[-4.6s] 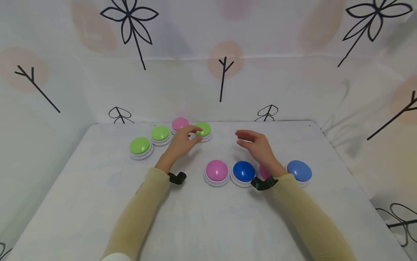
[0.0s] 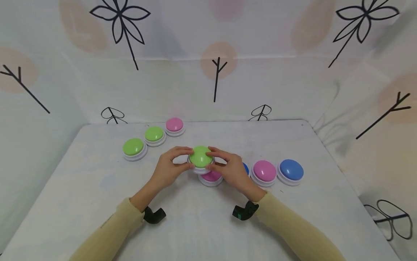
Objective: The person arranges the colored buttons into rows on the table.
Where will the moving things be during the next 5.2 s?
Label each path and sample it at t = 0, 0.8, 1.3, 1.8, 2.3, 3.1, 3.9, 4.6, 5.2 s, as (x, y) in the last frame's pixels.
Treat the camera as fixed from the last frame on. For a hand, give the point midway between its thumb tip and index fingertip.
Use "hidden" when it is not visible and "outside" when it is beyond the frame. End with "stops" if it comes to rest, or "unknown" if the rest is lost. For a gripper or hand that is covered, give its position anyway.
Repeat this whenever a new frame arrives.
green button with white base: (201, 159) (199, 169) (199, 178) (201, 186) (204, 192) (206, 200) (209, 200) stops
left hand: (199, 159) (198, 170) (198, 179) (201, 186) (204, 192) (207, 199) (209, 199) (191, 177) (151, 150)
right hand: (212, 161) (211, 171) (212, 180) (214, 187) (216, 194) (217, 203) (219, 200) (216, 183) (180, 156)

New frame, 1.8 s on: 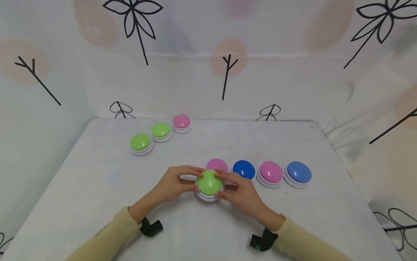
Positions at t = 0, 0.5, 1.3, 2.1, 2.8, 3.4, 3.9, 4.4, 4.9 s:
green button with white base: (210, 185) (213, 191) (214, 200) (218, 200) stops
left hand: (207, 184) (210, 191) (213, 198) (215, 198) (197, 175) (158, 146) (146, 138) (147, 142) (146, 143)
right hand: (220, 186) (222, 193) (223, 202) (225, 200) (223, 182) (188, 154) (158, 141) (151, 141) (151, 144)

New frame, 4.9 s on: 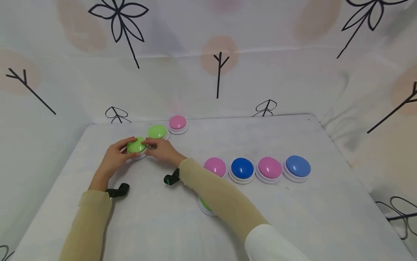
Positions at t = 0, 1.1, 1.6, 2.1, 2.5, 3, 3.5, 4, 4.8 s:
green button with white base: (137, 147) (139, 144) (145, 141) (163, 143) (180, 151) (201, 164) (214, 174) (233, 185) (245, 197)
left hand: (143, 146) (145, 142) (150, 139) (167, 144) (182, 153) (200, 165) (214, 175) (232, 185) (247, 197)
right hand: (148, 147) (151, 142) (155, 139) (175, 142) (191, 150) (213, 164) (226, 173) (245, 186) (258, 197)

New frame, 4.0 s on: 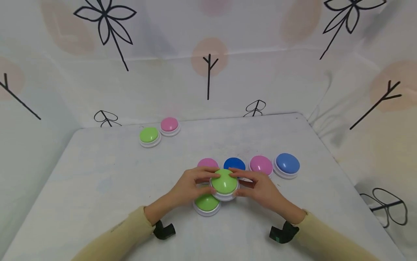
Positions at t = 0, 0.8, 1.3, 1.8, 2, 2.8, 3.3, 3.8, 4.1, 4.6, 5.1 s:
green button with white base: (225, 184) (236, 194) stops
left hand: (224, 185) (239, 195) (239, 196) (239, 195) (233, 189) (187, 159) (164, 149) (151, 145) (145, 143) (138, 141) (142, 139)
right hand: (237, 184) (250, 195) (250, 198) (251, 197) (252, 188) (224, 155) (202, 146) (179, 142) (167, 140) (154, 138) (153, 138)

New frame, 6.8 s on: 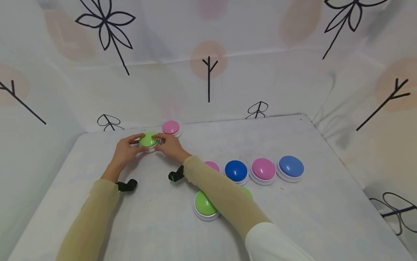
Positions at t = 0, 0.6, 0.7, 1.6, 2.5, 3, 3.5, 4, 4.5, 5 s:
green button with white base: (149, 141) (147, 141) (147, 141) (146, 138) (161, 141) (172, 145) (185, 147) (196, 149) (212, 153) (228, 158)
left hand: (150, 141) (148, 141) (147, 141) (146, 138) (161, 143) (172, 146) (184, 148) (196, 151) (212, 154) (228, 158)
right hand: (158, 143) (158, 141) (157, 141) (156, 137) (172, 140) (183, 143) (196, 146) (208, 149) (225, 152) (241, 157)

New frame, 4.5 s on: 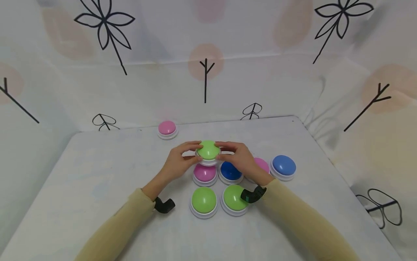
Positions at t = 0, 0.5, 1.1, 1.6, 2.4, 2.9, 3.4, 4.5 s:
green button with white base: (208, 152) (224, 157) (239, 164) (245, 172) (261, 187) (266, 191) (265, 194) (265, 197)
left hand: (209, 153) (224, 157) (238, 165) (245, 173) (258, 187) (263, 190) stops
right hand: (221, 151) (237, 156) (252, 164) (259, 172) (275, 184) (278, 188) (277, 193) (280, 189)

